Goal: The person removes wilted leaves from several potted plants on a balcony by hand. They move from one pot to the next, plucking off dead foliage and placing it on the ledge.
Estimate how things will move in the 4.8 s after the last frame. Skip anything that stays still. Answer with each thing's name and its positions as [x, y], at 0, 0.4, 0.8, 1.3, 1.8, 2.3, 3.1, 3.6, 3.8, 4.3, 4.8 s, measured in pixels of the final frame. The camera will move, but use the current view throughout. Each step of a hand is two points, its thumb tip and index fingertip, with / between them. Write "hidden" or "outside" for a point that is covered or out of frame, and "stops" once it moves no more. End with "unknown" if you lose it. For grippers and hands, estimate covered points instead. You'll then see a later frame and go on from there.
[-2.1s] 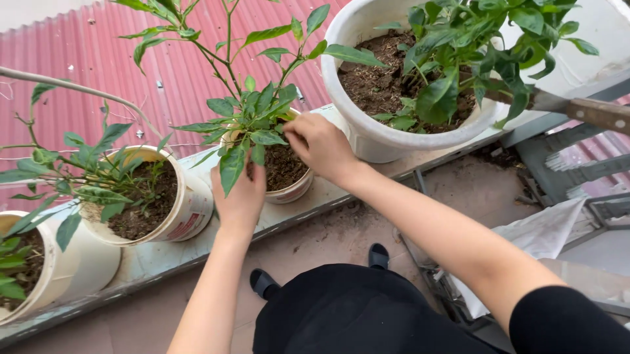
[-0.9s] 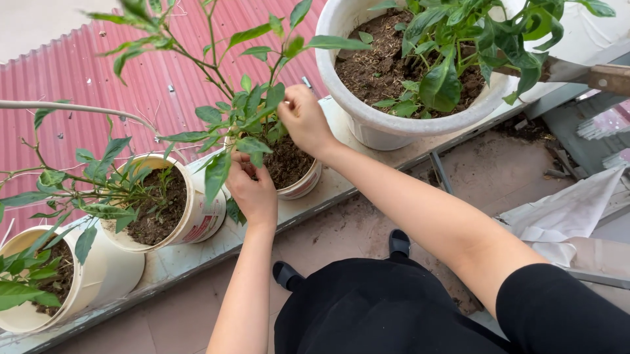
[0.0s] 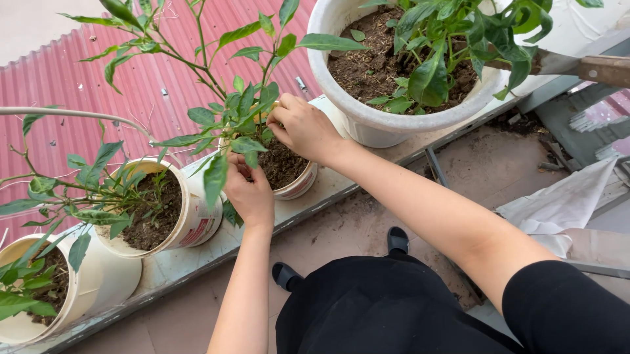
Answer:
small bunch of plucked light green leaves: hidden hidden [297, 152] [286, 155] [285, 150] [283, 156] [297, 134] [290, 119] [285, 121] hidden hidden
right hand: [272, 125]/[274, 124] [267, 122]/[268, 123] [272, 115]/[272, 119] [254, 123]/[259, 137] [253, 123]/[261, 132] [269, 128]/[277, 136] [257, 105]/[270, 112] [247, 98]/[270, 115] [242, 92]/[268, 114] [250, 100]/[266, 110] [263, 88]/[261, 89]

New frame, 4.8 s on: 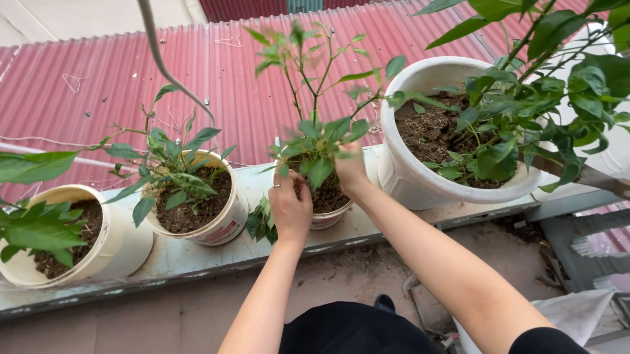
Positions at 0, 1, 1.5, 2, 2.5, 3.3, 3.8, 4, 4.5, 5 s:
small bunch of plucked light green leaves: hidden hidden hidden hidden hidden hidden hidden hidden [321, 253] [296, 261]
left hand: [300, 183]/[302, 185] [286, 154]/[291, 150] [304, 141]/[311, 135] [309, 150]/[313, 149] [314, 157]/[315, 153] [319, 147]/[321, 144] [319, 145]/[321, 140] [300, 145]/[305, 142] [298, 237]/[302, 231] [285, 254]/[289, 246]
right hand: [327, 121]/[324, 122] [350, 145]/[345, 149] [356, 136]/[353, 140] [358, 137]/[354, 142] [356, 137]/[354, 144] [361, 138]/[356, 145] [369, 140]/[366, 152] [373, 144]/[369, 156] [326, 220]/[322, 221] [291, 222]/[281, 226]

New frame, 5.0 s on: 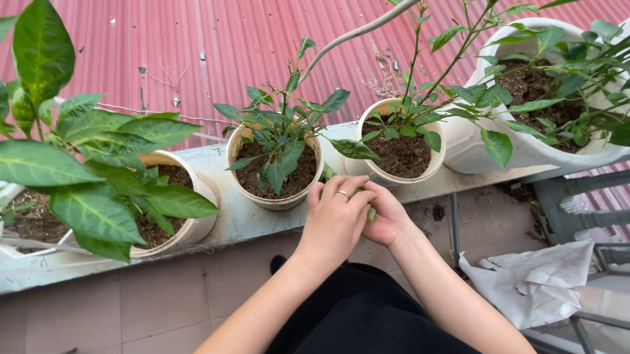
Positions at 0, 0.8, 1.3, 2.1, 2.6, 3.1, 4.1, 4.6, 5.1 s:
small bunch of plucked dark green leaves: hidden hidden hidden hidden hidden hidden [312, 161] [311, 148] hidden
left hand: [367, 204]/[371, 196] [309, 163]/[307, 157] [298, 132]/[300, 132] [305, 129]/[304, 130] [305, 132]/[303, 132] [305, 142]/[297, 143] [306, 142]/[308, 142] [298, 132]/[301, 135] [302, 132]/[303, 137]
right hand: [354, 177]/[346, 180] [383, 118]/[372, 127] [385, 116]/[373, 124] [376, 112]/[365, 120] stops

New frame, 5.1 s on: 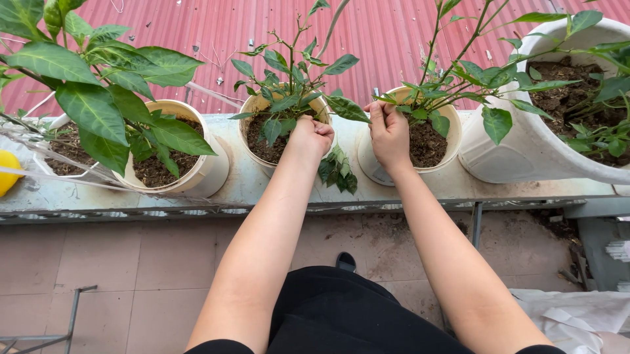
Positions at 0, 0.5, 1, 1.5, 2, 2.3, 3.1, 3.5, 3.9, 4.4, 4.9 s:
small bunch of plucked dark green leaves: hidden hidden hidden hidden [318, 122] [313, 120] [314, 118] [316, 117] [364, 153] [249, 184] [266, 141]
left hand: [310, 119]/[310, 125] [304, 121]/[307, 124] [296, 125]/[299, 133] [290, 122]/[294, 128] [303, 123]/[312, 123] [303, 123]/[310, 126] [309, 122]/[312, 124] [313, 122]/[314, 124] [357, 128]/[364, 126] [253, 143]/[260, 141] [280, 135]/[281, 142]

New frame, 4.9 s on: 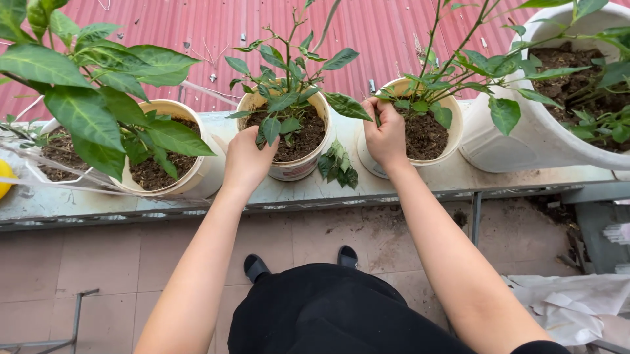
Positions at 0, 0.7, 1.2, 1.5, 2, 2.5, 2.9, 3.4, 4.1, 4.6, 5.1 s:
small bunch of plucked dark green leaves: [261, 141] [271, 167] [281, 158] [285, 160] [269, 161] [247, 153] [259, 151] [275, 156] [284, 149] [291, 145] [244, 116]
left hand: [275, 135]/[276, 141] [283, 113]/[293, 124] [297, 117]/[297, 123] [296, 124]/[293, 128] [274, 124]/[279, 128] [258, 119]/[255, 124] [272, 126]/[270, 127] [293, 113]/[294, 117] [296, 105]/[297, 109] [295, 112]/[297, 109] [263, 114]/[266, 104]

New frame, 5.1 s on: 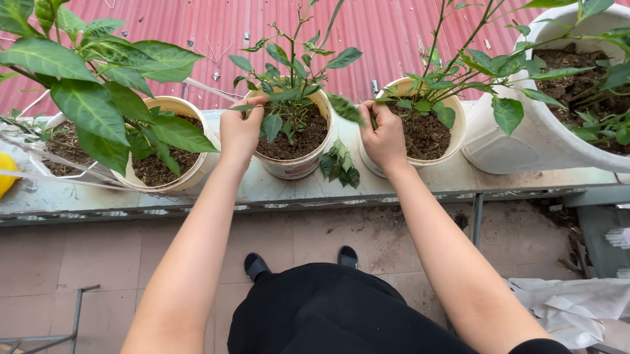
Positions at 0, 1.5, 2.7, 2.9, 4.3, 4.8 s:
small bunch of plucked light green leaves: [374, 120] [373, 122] [374, 123] [373, 123] [362, 139] [230, 172]
small bunch of plucked dark green leaves: [244, 114] hidden [260, 159] [285, 180] [309, 189] [230, 175]
left hand: [263, 112]/[266, 102] [240, 96]/[245, 94] [274, 120]/[275, 121] [307, 133]/[313, 133] [298, 150]/[314, 145] [223, 165]/[236, 155]
right hand: [363, 108]/[358, 113] [362, 114]/[357, 113] [363, 111]/[359, 114] [363, 111]/[358, 116] [340, 126]/[345, 146] [190, 173]/[202, 163]

